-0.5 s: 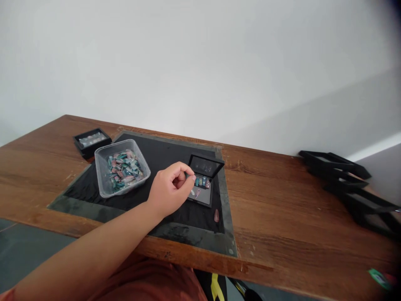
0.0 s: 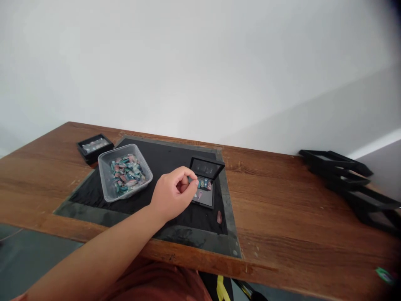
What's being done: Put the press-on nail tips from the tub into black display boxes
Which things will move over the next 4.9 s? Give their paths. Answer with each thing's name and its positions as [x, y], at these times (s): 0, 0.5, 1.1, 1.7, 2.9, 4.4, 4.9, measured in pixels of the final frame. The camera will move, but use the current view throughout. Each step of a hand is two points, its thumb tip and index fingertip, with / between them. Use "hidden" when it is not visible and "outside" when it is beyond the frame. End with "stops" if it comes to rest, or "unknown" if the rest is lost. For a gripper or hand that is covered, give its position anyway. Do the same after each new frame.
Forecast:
dusty pink press-on nail tip: [219, 217] [219, 217] [219, 217] [219, 217] [219, 203] [204, 196] [201, 194]
left hand: [194, 182]/[193, 184] [195, 192]/[194, 187] [194, 193]/[192, 191] [192, 197]/[196, 193] [158, 224]/[162, 217] [159, 209]/[162, 207] [157, 214]/[161, 210]

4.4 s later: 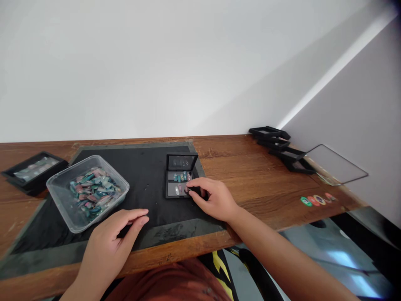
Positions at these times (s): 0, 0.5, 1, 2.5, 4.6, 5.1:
left hand: [145, 219]/[148, 215] [144, 224]/[147, 219] [144, 236]/[149, 233] [174, 213]/[176, 214] unknown
right hand: [192, 192]/[187, 189] [189, 191]/[183, 188] [192, 187]/[186, 187] [182, 221]/[180, 213] [198, 187]/[200, 191] [199, 187]/[200, 191]

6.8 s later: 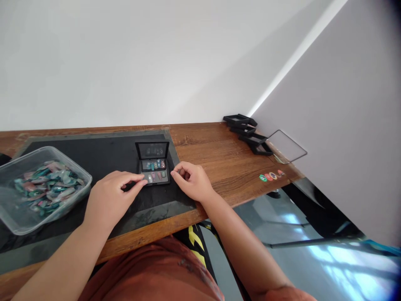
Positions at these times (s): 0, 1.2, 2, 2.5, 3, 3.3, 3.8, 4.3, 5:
left hand: [144, 179]/[143, 178] [138, 177]/[143, 174] [139, 180]/[141, 179] [144, 183]/[144, 183] [146, 181]/[145, 184] [151, 182]/[150, 176] stops
right hand: [172, 173]/[175, 177] [175, 173]/[177, 176] [176, 172]/[178, 176] [175, 172]/[177, 176] [173, 177]/[170, 175] [170, 178]/[163, 172] [165, 183]/[158, 176] [165, 183]/[158, 176] [159, 186]/[155, 174]

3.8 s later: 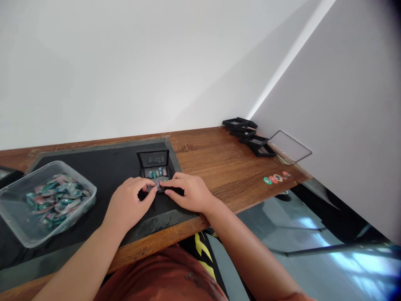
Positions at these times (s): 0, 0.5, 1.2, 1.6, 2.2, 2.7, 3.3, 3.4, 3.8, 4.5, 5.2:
left hand: [154, 188]/[153, 188] [153, 189]/[149, 194] [153, 188]/[150, 193] [156, 187]/[150, 186] [150, 190]/[150, 186] [149, 188]/[149, 184] [158, 187]/[158, 184] [157, 186]/[157, 184] [153, 186]/[156, 186] [154, 189]/[154, 180] [150, 188]/[150, 184]
right hand: [167, 191]/[160, 184] [167, 191]/[160, 184] [162, 194]/[157, 182] [167, 189]/[163, 181] [171, 187]/[166, 182] [171, 187]/[167, 182] [171, 188]/[165, 180] [171, 188]/[164, 180] [164, 195]/[160, 182] [167, 194]/[164, 178] [172, 186]/[170, 180]

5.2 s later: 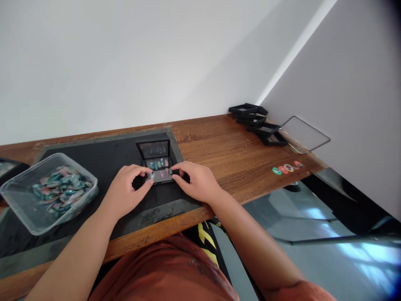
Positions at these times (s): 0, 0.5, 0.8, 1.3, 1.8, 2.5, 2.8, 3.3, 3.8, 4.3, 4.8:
left hand: [151, 179]/[152, 175] [145, 174]/[145, 175] [145, 170]/[146, 172] [147, 174]/[148, 179] [150, 170]/[144, 180] [148, 178]/[149, 170] [149, 178]/[150, 170] [150, 178]/[151, 171] stops
right hand: [174, 177]/[172, 170] [175, 178]/[172, 171] [175, 178]/[172, 171] [175, 178]/[172, 171] [175, 178]/[171, 171] [174, 176]/[171, 166] [173, 174]/[170, 169] [172, 173]/[169, 167] [172, 173]/[166, 166] [168, 175]/[165, 172] [160, 180]/[160, 175]

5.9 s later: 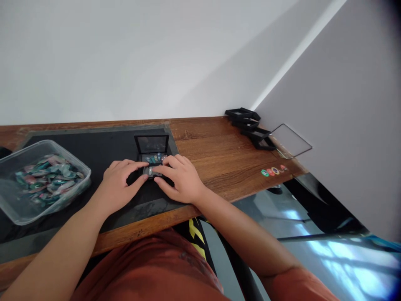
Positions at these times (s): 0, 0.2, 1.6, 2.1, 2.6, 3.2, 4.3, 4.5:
left hand: [147, 174]/[148, 166] [147, 175]/[147, 165] [148, 177]/[144, 166] [147, 176]/[142, 163] stops
right hand: [156, 178]/[153, 172] [168, 168]/[167, 172] [165, 166]/[161, 161] [163, 168]/[160, 163] [165, 167]/[162, 160] [177, 155]/[169, 153] [173, 156]/[169, 158] [171, 158]/[169, 161]

